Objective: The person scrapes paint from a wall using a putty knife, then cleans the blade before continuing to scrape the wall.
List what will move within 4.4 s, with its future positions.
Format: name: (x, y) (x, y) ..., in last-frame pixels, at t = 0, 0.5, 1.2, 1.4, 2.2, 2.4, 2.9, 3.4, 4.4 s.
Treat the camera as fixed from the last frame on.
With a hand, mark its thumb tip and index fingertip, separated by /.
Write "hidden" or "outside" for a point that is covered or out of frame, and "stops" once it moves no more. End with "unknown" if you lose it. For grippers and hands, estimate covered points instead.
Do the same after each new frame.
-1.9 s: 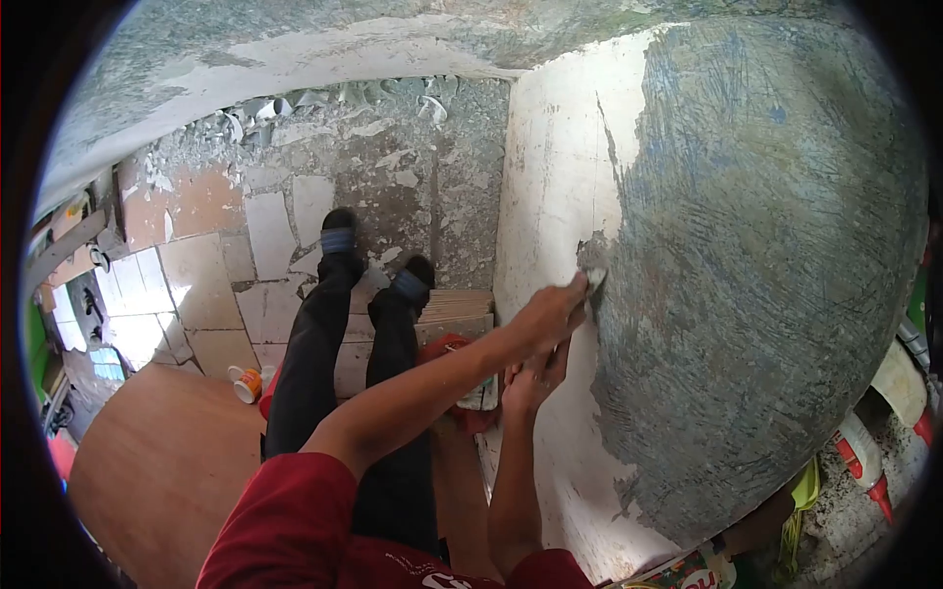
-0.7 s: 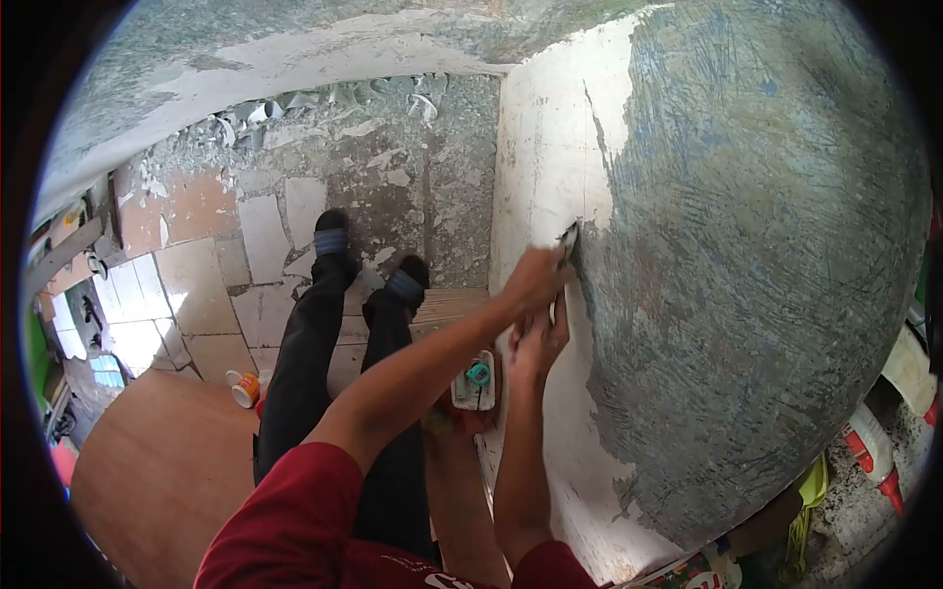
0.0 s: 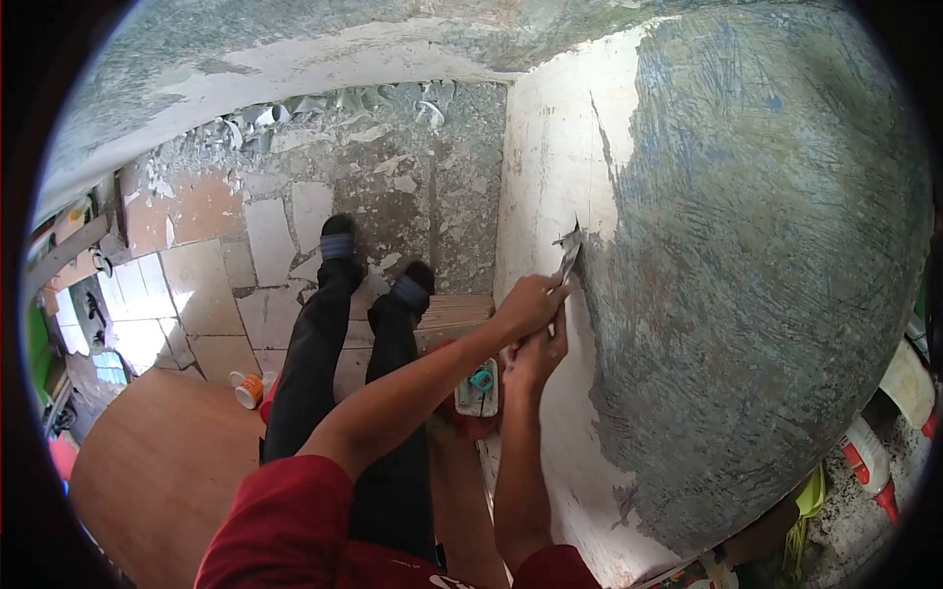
metal putty knife: (563, 268) (551, 241) (515, 318) (540, 312) (605, 219) (559, 220) (558, 208) (558, 187) (527, 274)
left hand: (572, 286)/(554, 292) (563, 241)/(547, 255) (528, 303)/(525, 295) (549, 305)/(549, 302) (544, 338)/(552, 339) (519, 348)/(527, 346) (574, 311)/(556, 293) (585, 315)/(561, 297) (519, 266)/(546, 273)
right hand: (544, 300)/(553, 285) (544, 259)/(550, 248) (499, 339)/(516, 319) (524, 359)/(542, 330) (595, 179)/(596, 212) (549, 194)/(556, 218) (543, 178)/(556, 202) (535, 160)/(549, 184) (514, 280)/(520, 286)

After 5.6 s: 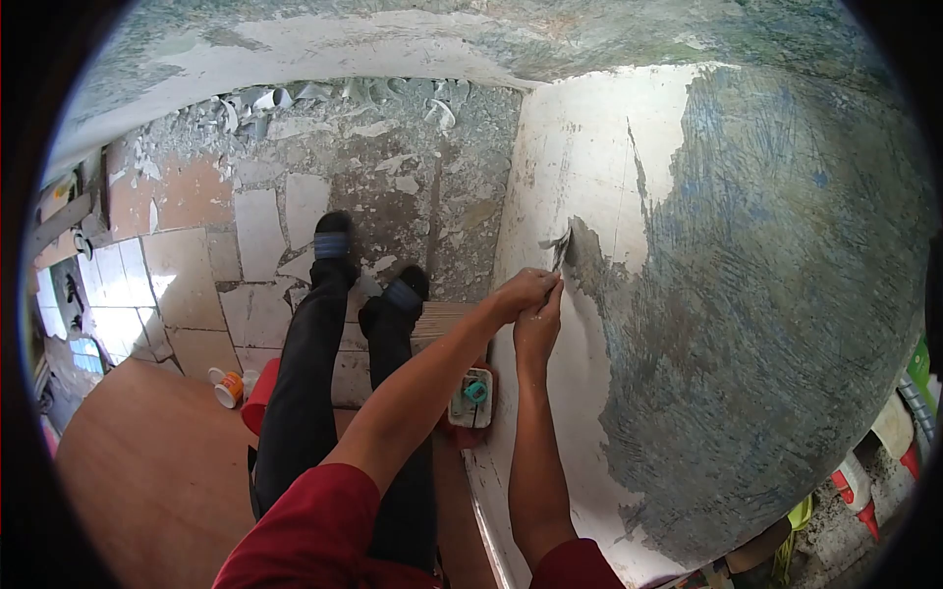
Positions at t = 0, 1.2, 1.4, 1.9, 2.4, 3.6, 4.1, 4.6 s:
metal putty knife: (557, 265) (542, 196) (536, 191) (537, 272) (589, 314) (592, 274) (593, 267) (585, 251)
left hand: (560, 274)/(558, 294) (549, 195)/(544, 213) (540, 184)/(538, 202) (532, 274)/(531, 278) (606, 315)/(593, 308) (605, 283)/(597, 269) (613, 268)/(601, 256) (605, 258)/(593, 250)
right hand: (538, 289)/(560, 275) (535, 199)/(542, 198) (527, 189)/(531, 189) (534, 299)/(534, 293) (572, 351)/(585, 339) (563, 308)/(581, 298) (579, 298)/(593, 281) (570, 282)/(583, 268)

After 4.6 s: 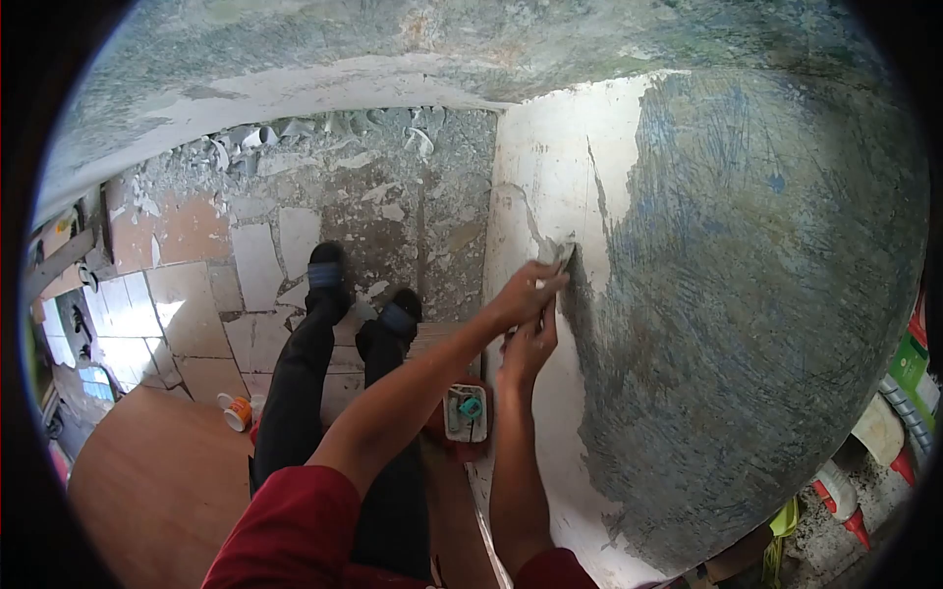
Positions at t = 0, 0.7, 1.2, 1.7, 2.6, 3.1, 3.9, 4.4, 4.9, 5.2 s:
metal putty knife: (551, 274) (548, 292) (550, 288) (545, 261) (535, 283) (529, 264) (511, 217) (535, 276) (526, 253) (523, 254)
left hand: (569, 280)/(561, 271) (561, 293)/(558, 285) (569, 291)/(559, 280) (564, 255)/(555, 263) (558, 260)/(560, 276) (553, 245)/(550, 257) (530, 197)/(523, 217) (553, 257)/(549, 276) (547, 235)/(545, 249) (545, 234)/(542, 251)
right hand: (536, 306)/(551, 289) (529, 322)/(546, 304) (537, 319)/(551, 301) (533, 280)/(545, 265) (531, 287)/(537, 270) (524, 264)/(531, 249) (506, 212)/(508, 202) (532, 275)/(534, 259) (521, 251)/(526, 238) (520, 250)/(524, 237)

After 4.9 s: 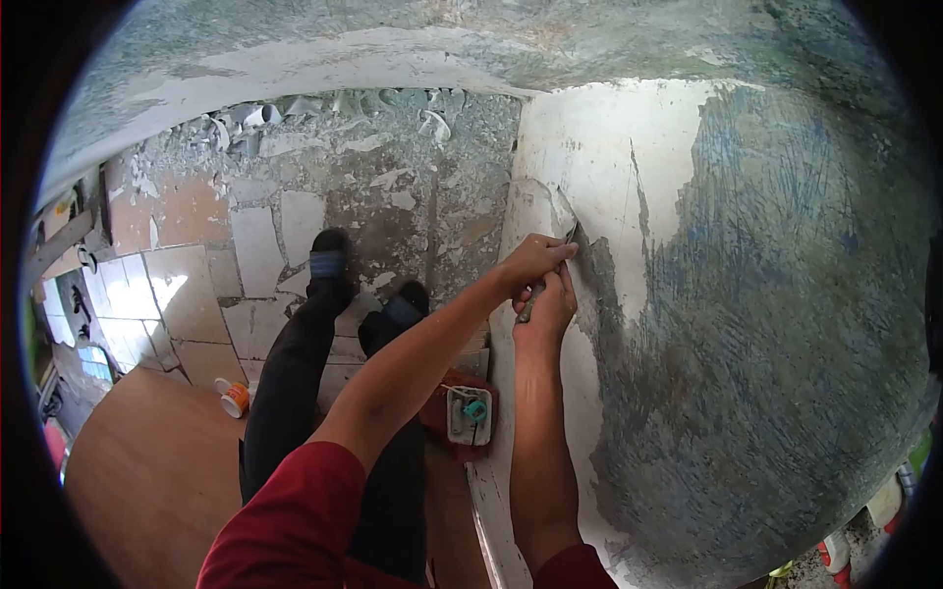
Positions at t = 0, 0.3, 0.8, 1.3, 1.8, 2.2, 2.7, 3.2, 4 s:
metal putty knife: (553, 267) (548, 266) (533, 224) (549, 289) (544, 294) (535, 254) (550, 280) (546, 229) (552, 261)
left hand: (578, 249)/(572, 261) (575, 246)/(569, 262) (554, 204)/(549, 219) (574, 275)/(566, 289) (568, 275)/(565, 283) (561, 235)/(557, 248) (569, 259)/(571, 257) (564, 216)/(564, 230) (571, 240)/(567, 257)
right hand: (548, 266)/(553, 250) (547, 264)/(551, 248) (532, 218)/(531, 208) (552, 291)/(554, 276) (542, 294)/(547, 278) (539, 251)/(542, 236) (541, 274)/(549, 257) (542, 233)/(546, 220) (553, 257)/(553, 242)

